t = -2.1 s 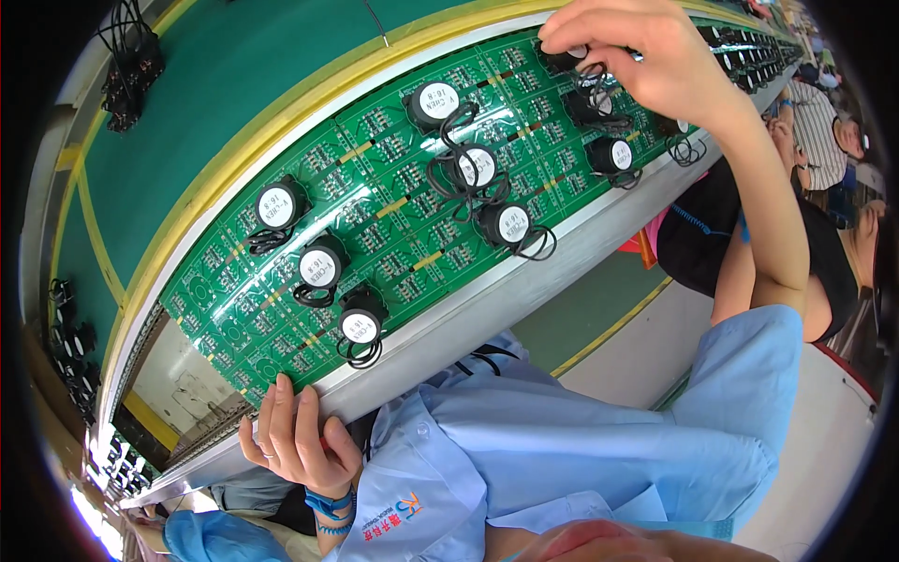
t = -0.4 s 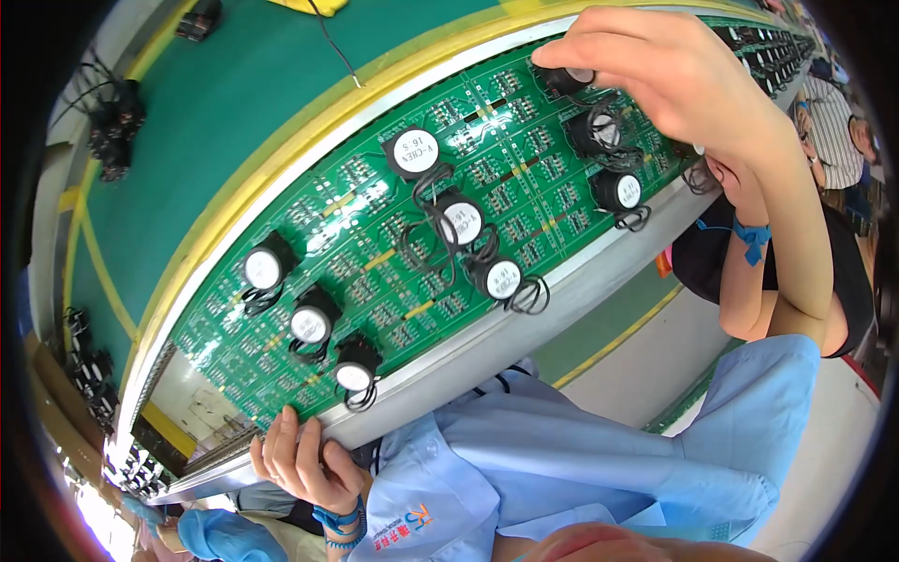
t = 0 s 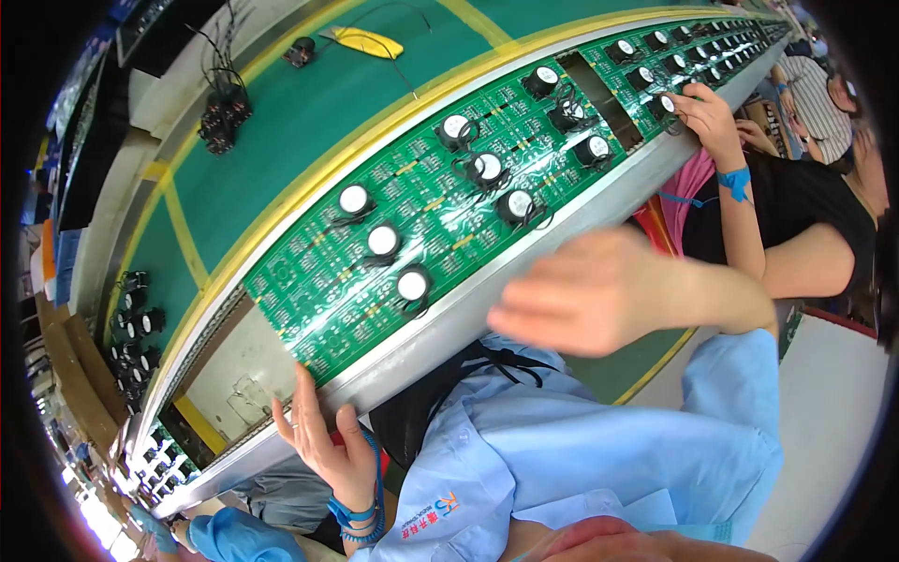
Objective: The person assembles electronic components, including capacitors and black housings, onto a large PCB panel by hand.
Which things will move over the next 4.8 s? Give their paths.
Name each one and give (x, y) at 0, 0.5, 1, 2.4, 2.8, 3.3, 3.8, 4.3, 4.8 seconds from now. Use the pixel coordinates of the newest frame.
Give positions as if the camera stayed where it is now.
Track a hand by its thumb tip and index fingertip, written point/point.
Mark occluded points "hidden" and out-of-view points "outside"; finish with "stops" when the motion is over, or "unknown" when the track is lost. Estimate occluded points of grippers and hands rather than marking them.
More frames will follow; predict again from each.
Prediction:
green circuit board panel: (517, 148) (625, 116) (713, 63) (713, 63) (713, 63) (713, 63) hidden hidden hidden
green circuit board panel: (348, 264) (461, 186) (628, 48) stops
green circuit board panel: (166, 457) (166, 457) (166, 457) (335, 282) (411, 211) (428, 202) stops
round black component with white label: (542, 80) (631, 63) hidden (689, 16) (689, 16) hidden hidden hidden hidden
round black component with white label: (152, 322) (152, 322) (152, 322) (152, 322) (152, 322) (152, 322) (175, 212) (356, 185) (369, 141)
left hand: (346, 404)/(303, 371) (408, 346)/(400, 297) (266, 414)/(235, 406) (398, 386)/(326, 347) (482, 322)/(409, 277) (459, 326)/(393, 294) (467, 340)/(414, 302) (498, 337)/(446, 294) (494, 341)/(450, 298)
right hand: (542, 315)/(529, 302) (480, 395)/(484, 386) (491, 384)/(457, 402) (494, 414)/(469, 415) (510, 412)/(485, 425) (178, 289)/(173, 235) (232, 185)/(224, 163) (414, 171)/(364, 162) (418, 145)/(369, 116)

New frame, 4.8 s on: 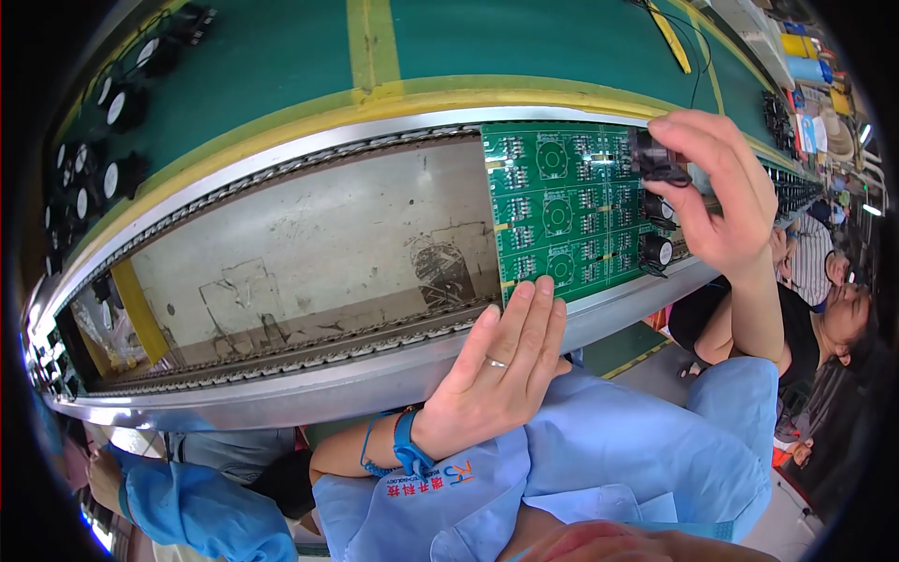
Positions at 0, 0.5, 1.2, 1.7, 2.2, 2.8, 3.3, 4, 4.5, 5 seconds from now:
round black component with white label: (656, 155) (583, 177) (563, 165) (571, 168) (593, 175) stops
round black component with white label: (192, 22) (192, 22) hidden hidden (207, 15) outside (688, 77) (613, 251) (594, 226) (590, 229)
right hand: (649, 175)/(656, 126) (600, 197)/(591, 152) (593, 186)/(572, 145) (607, 176)/(571, 138) (209, 41)/outside outside (657, 82)/(638, 28) (627, 248)/(617, 233) (629, 228)/(599, 214) (624, 225)/(589, 216)

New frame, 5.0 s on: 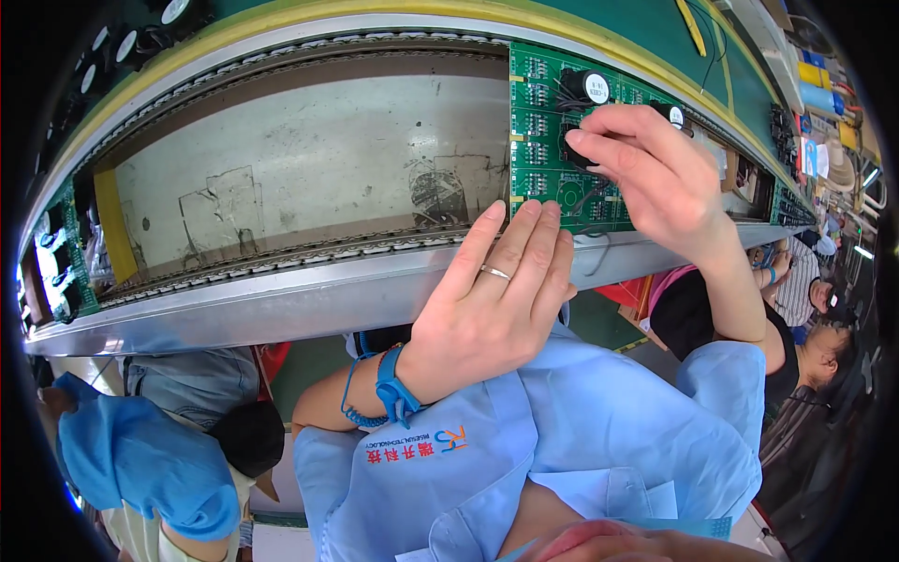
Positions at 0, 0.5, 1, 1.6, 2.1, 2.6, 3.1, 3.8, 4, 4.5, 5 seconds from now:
green circuit board panel: (597, 148) (597, 148) (597, 148) (597, 148) (597, 148) (597, 148) (597, 148) (597, 148) (597, 148) (607, 152) (654, 161)
round black component with white label: (586, 89) (586, 89) (586, 89) (586, 89) (586, 89) (586, 89) (586, 89) (586, 89) (586, 89) (592, 85) (629, 102)
round black component with white label: (583, 148) (594, 148) (594, 148) (594, 148) (594, 148) (594, 148) (594, 148) (594, 148) (594, 148) (581, 141) (620, 150)
round black component with white label: (183, 13) (183, 13) (183, 13) outside (618, 214) (588, 199) (599, 202) (590, 203) (578, 202) (553, 196) (593, 194)
left hand: (562, 283)/(551, 237) (561, 278)/(550, 237) (562, 283)/(554, 235) (577, 287)/(573, 238) (558, 277)/(553, 238) (563, 281)/(549, 244) (569, 285)/(551, 246) (569, 287)/(553, 248) (563, 288)/(556, 253) (487, 241)/(527, 206) (559, 225)/(591, 197)
right hand: (617, 156)/(582, 133) (591, 237)/(577, 211) (609, 203)/(580, 168) (250, 6)/outside (645, 227)/(637, 194) (614, 222)/(600, 192) (619, 236)/(594, 202) (618, 225)/(590, 203) (617, 226)/(589, 207) (611, 281)/(607, 264) (573, 291)/(569, 268)

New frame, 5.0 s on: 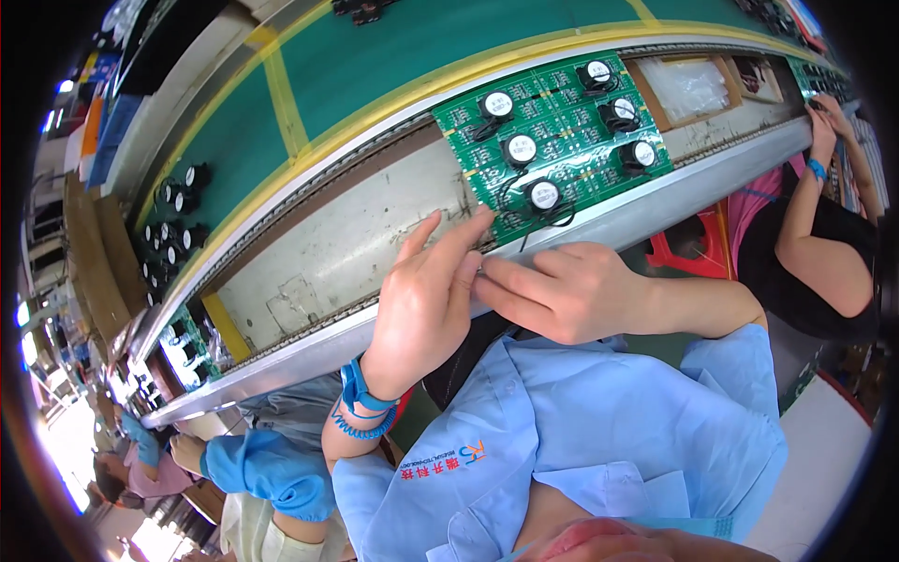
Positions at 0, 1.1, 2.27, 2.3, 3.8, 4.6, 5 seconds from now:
green circuit board panel: (559, 138) (768, 76) stops
green circuit board panel: hidden hidden (134, 441) (134, 441) (208, 349) (288, 269) (385, 205)
round black component with white label: (496, 107) (744, 51) stops
round black component with white label: (520, 150) (755, 75) stops
round black component with white label: (542, 197) (767, 102) stops
round black component with white label: (191, 240) (191, 240) (191, 240) (191, 240) (281, 111) (509, 139) (567, 136)
left hand: (467, 250)/(487, 214) (305, 276)/(294, 246) (280, 378)/(285, 368) (267, 389)/(271, 379) (212, 334)/(202, 340) (362, 313)/(302, 282) (466, 291)/(396, 236)
right hand: (526, 297)/(500, 280) (694, 123)/(689, 104) (498, 176)/(464, 185) (496, 175)/(463, 184) (341, 103)/(349, 69) (548, 151)/(529, 112) (575, 157)/(552, 123)

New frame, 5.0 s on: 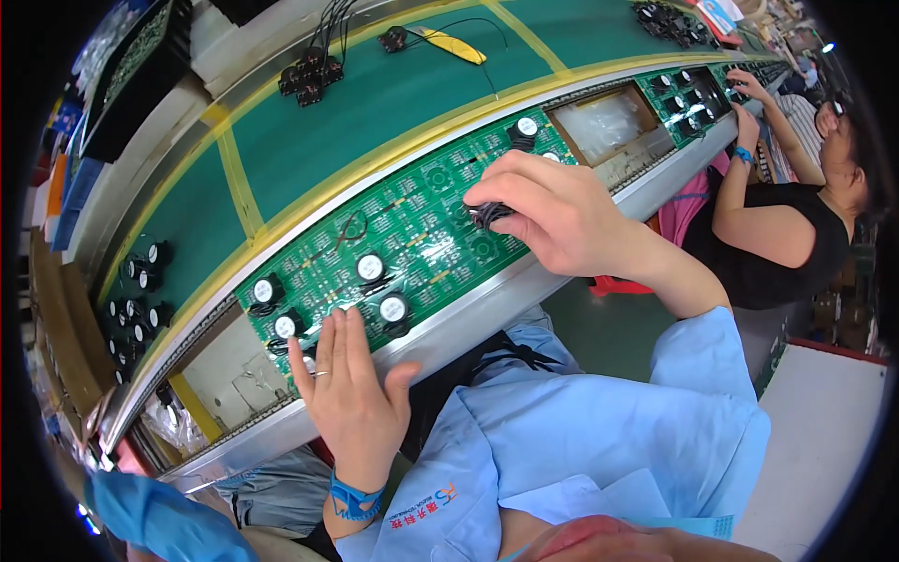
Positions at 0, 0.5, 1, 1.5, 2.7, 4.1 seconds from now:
green circuit board panel: (334, 288) (363, 279) stops
round black component with white label: (490, 212) (505, 143) (522, 126) (509, 128) (537, 113) (574, 123)
left hand: (416, 359)/(346, 314) (478, 347)/(458, 303) (435, 366)/(410, 340) (411, 352)/(330, 319) (437, 335)/(380, 297) (441, 335)/(395, 293)
right hand: (502, 225)/(478, 198) (520, 158)/(498, 130) (552, 117)/(522, 98) (539, 115)/(508, 94) (557, 111)/(537, 85) (594, 122)/(574, 97)

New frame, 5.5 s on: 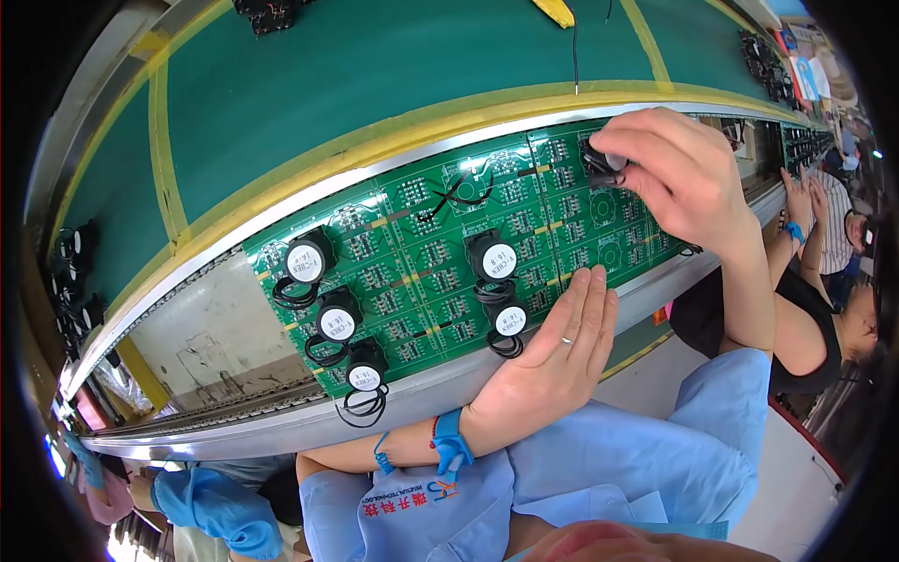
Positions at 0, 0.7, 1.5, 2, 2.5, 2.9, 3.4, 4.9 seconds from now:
green circuit board panel: (400, 278) (400, 278) (400, 278) (400, 278) (400, 278) (400, 278) (400, 278) (295, 295)
round black component with white label: (604, 159) (567, 190) stops
round black component with white label: hidden hidden (113, 115) (642, 253) (588, 245) (579, 235) stops
left hand: (590, 347)/(600, 294) (578, 348)/(598, 291) (595, 330)/(601, 282) (551, 374)/(560, 327) (565, 376)/(563, 330) (560, 381)/(561, 333) (533, 432)/(541, 418) (270, 450)/(238, 420)
right hand: (620, 179)/(610, 146) (479, 72)/(418, 45) (121, 155)/(100, 127) (664, 256)/(637, 251) (635, 252)/(593, 248) (622, 253)/(587, 235) (670, 250)/(619, 238) (625, 299)/(609, 287)

